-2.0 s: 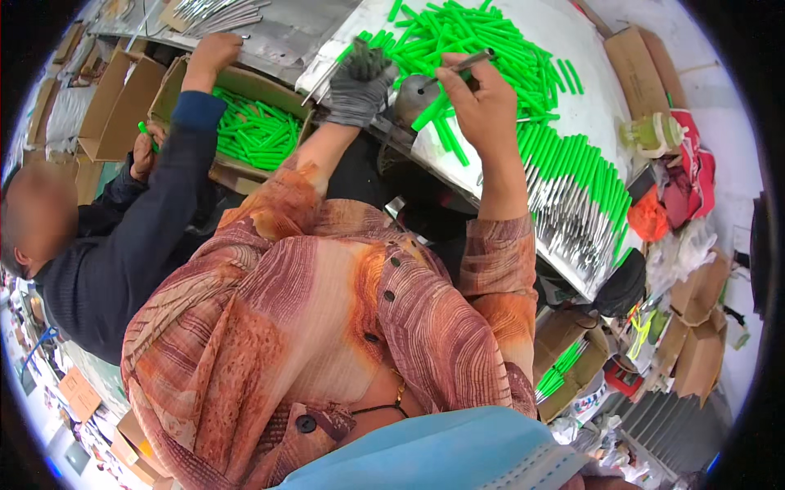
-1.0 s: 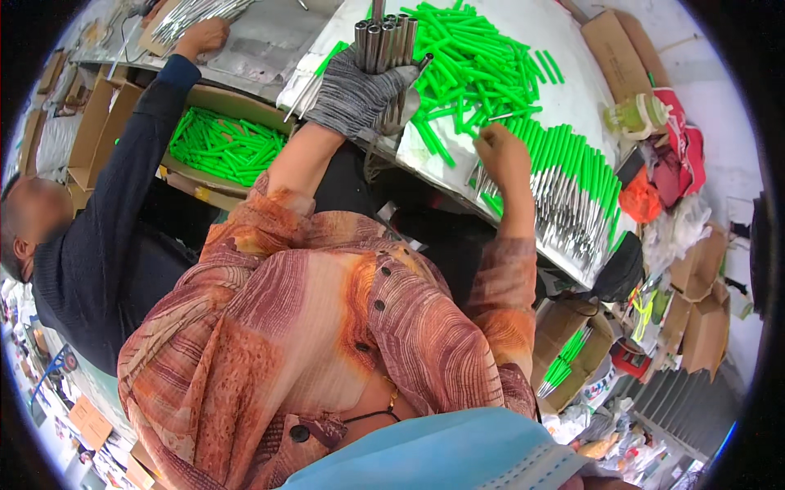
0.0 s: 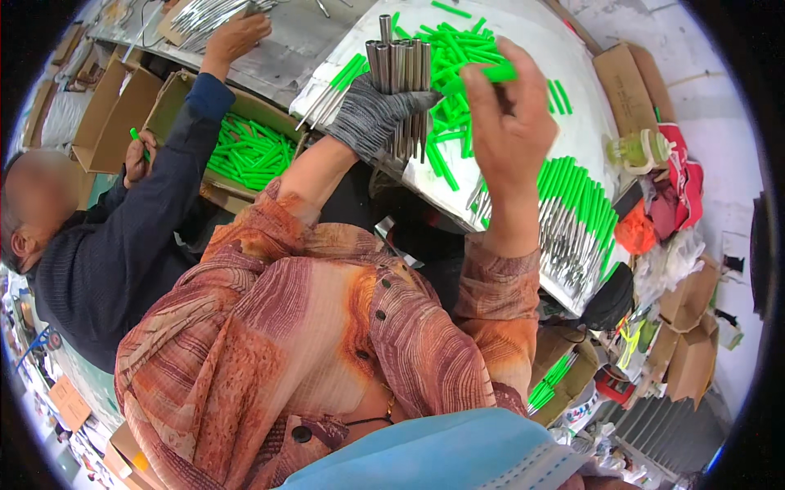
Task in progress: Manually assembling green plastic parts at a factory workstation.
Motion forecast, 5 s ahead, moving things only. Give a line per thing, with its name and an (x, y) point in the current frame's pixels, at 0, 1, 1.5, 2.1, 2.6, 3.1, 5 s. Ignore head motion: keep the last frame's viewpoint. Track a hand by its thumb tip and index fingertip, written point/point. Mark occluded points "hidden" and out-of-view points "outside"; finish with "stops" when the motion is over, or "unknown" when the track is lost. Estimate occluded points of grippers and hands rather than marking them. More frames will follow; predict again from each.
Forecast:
bundle of steel tubes: (401, 80) (358, 93) (358, 92) (345, 75) (411, 79) (398, 87) (347, 98)
green plastic sleeve: (481, 77) (599, 152) (622, 173) hidden hidden hidden hidden
steel tube: hidden hidden hidden (378, 75) (437, 82) (437, 93) hidden
green plastic sleeve: hidden hidden hidden hidden (505, 126) (494, 110) (645, 216)
left hand: (431, 100)/(426, 84) (364, 71)/(367, 63) (364, 73)/(365, 64) (375, 70)/(359, 55) (427, 99)/(416, 67) (427, 106)/(418, 93) (363, 72)/(362, 72)
right hand: (470, 75)/(500, 50) (429, 73)/(411, 89) (609, 166)/(620, 172) (478, 140)/(484, 135) (528, 139)/(539, 127) (514, 113)/(532, 108) (629, 206)/(629, 209)

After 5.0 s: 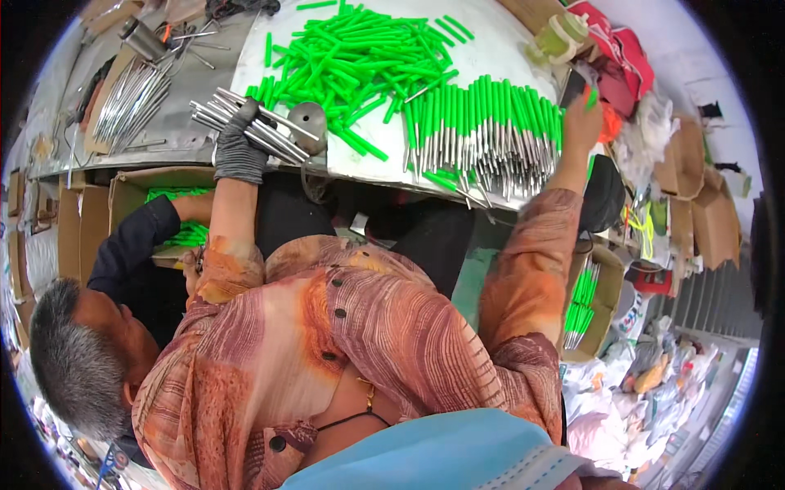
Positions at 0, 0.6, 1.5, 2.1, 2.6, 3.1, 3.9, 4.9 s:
bundle of steel tubes: (251, 127) (231, 119) (277, 102) (277, 110) (265, 125) (259, 125) (248, 133) (230, 133)
steel tube: (270, 114) (257, 98) (317, 81) (308, 101) hidden hidden hidden hidden
green plastic sleeve: hidden hidden (357, 53) (296, 76) (304, 100) (582, 88) hidden hidden
green plastic sleeve: hidden hidden hidden hidden hidden hidden (347, 63) (499, 32)
left hand: (253, 98)/(255, 98) (247, 94)/(237, 96) (308, 99)/(299, 88) (294, 95)/(297, 88) (262, 98)/(268, 93) (251, 97)/(255, 98) (242, 107)/(238, 108) (226, 104)/(226, 105)
right hand: (570, 94)/(574, 97) (384, 139)/(380, 126) (347, 53)/(394, 21) (293, 54)/(289, 53) (297, 72)/(289, 77) (573, 89)/(564, 88) (342, 57)/(364, 31) (480, 59)/(481, 45)

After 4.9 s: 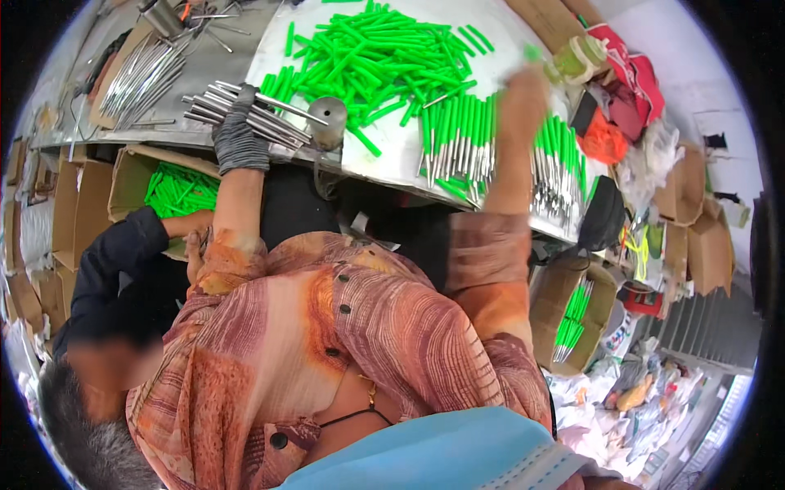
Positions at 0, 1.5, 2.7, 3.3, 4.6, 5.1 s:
bundle of steel tubes: (249, 118) (305, 85) (285, 109) (266, 110) (314, 93) (299, 102)
steel tube: (275, 103) (347, 76) hidden hidden hidden hidden
green plastic sleeve: hidden (421, 60) (333, 97) (601, 124) hidden hidden
steel tube: hidden hidden hidden (295, 101) (348, 80) (341, 89)
green plastic sleeve: hidden hidden hidden hidden (410, 58) (347, 41)
left hand: (249, 87)/(248, 88) (338, 91)/(329, 80) (289, 77)/(291, 79) (265, 75)/(269, 78) (341, 104)/(334, 88) (331, 92)/(328, 86)
right hand: (509, 78)/(512, 64) (416, 56)/(449, 35) (332, 65)/(323, 82) (587, 119)/(593, 120) (428, 44)/(449, 36) (340, 41)/(351, 19)

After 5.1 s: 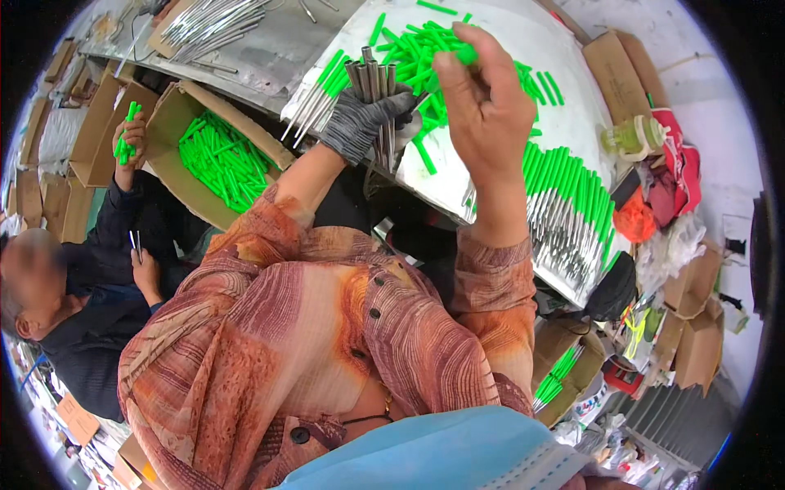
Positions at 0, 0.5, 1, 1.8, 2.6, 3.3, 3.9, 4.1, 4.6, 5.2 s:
bundle of steel tubes: (374, 98) (372, 108) (355, 110) (324, 92) (375, 88) (376, 94) (373, 102) (371, 107) (365, 114) (359, 113)
green plastic sleeve: (456, 61) (433, 74) (416, 84) hidden hidden hidden hidden hidden hidden hidden
steel tube: hidden hidden hidden (361, 87) (424, 90) (425, 94) (412, 104) (413, 107) hidden hidden
green plastic sleeve: hidden hidden hidden hidden (491, 110) (483, 79) (432, 81) (431, 98) (427, 87) (416, 100)
left hand: (410, 99)/(407, 92) (394, 89)/(396, 90) (363, 75)/(366, 77) (346, 62)/(337, 59) (417, 103)/(411, 90) (415, 101)/(413, 92) (408, 89)/(407, 93) (398, 80)/(403, 89) (375, 83)/(384, 84) (367, 81)/(375, 82)
right hand: (451, 60)/(466, 41) (441, 55)/(419, 75) (408, 88)/(408, 75) (457, 152)/(468, 145) (482, 112)/(529, 88) (465, 83)/(527, 58) (446, 51)/(438, 47) (461, 52)/(434, 70) (450, 42)/(423, 65) (433, 71)/(409, 90)

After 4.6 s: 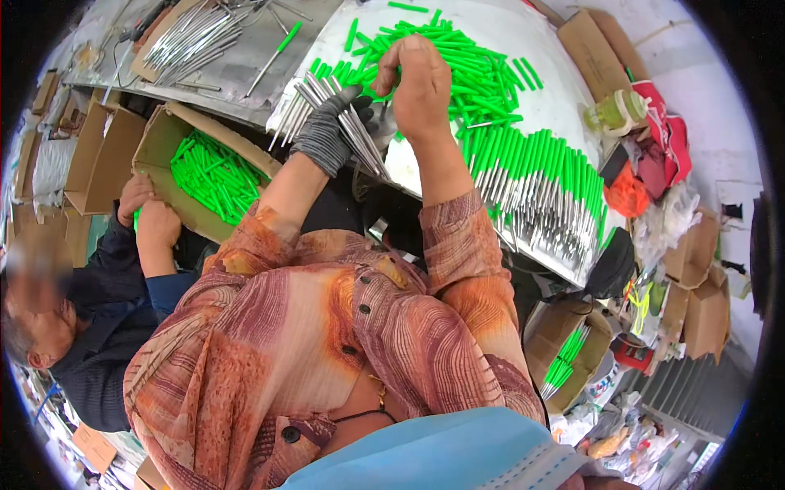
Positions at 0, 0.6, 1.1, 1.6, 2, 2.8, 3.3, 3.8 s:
bundle of steel tubes: (343, 120) (337, 119) (326, 117) (334, 113) (296, 112) (299, 99) (362, 91) (361, 93)
green plastic sleeve: (394, 86) (387, 100) (545, 152) (612, 190) hidden hidden hidden hidden
steel tube: hidden hidden hidden hidden (334, 109) (340, 93) (398, 86) (398, 91)
green plastic sleeve: hidden hidden hidden hidden hidden hidden (459, 110) (454, 90)
left hand: (349, 89)/(359, 89) (342, 88)/(350, 88) (327, 81)/(334, 80) (323, 79)/(323, 76) (307, 82)/(305, 74) (328, 79)/(315, 64) (389, 107)/(386, 92) (389, 104)/(390, 96)
right hand: (410, 41)/(388, 66) (400, 70)/(380, 92) (388, 76)/(374, 76) (595, 171)/(603, 175) (393, 82)/(403, 62) (426, 118)/(430, 108) (481, 114)/(485, 105) (479, 84)/(494, 79)

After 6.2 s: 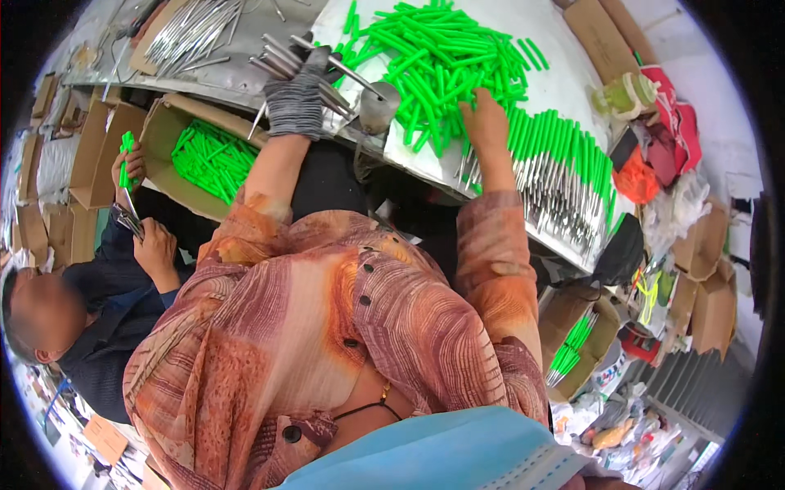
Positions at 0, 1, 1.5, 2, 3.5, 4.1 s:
bundle of steel tubes: (300, 73) (350, 70) (351, 73) (355, 71) (310, 83) (302, 94)
steel tube: (340, 67) (393, 66) (392, 66) (391, 70) hidden hidden
green plastic sleeve: hidden (439, 46) (443, 47) (436, 39) (437, 36) (578, 138)
left hand: (321, 55)/(309, 43) (384, 80)/(383, 70) (384, 81)/(384, 68) (386, 81)/(386, 71) (301, 46)/(319, 48) (304, 49)/(319, 51)
right hand: (471, 99)/(485, 88) (430, 46)/(472, 26) (420, 47)/(481, 34) (406, 50)/(481, 22) (434, 42)/(440, 31) (579, 148)/(586, 140)

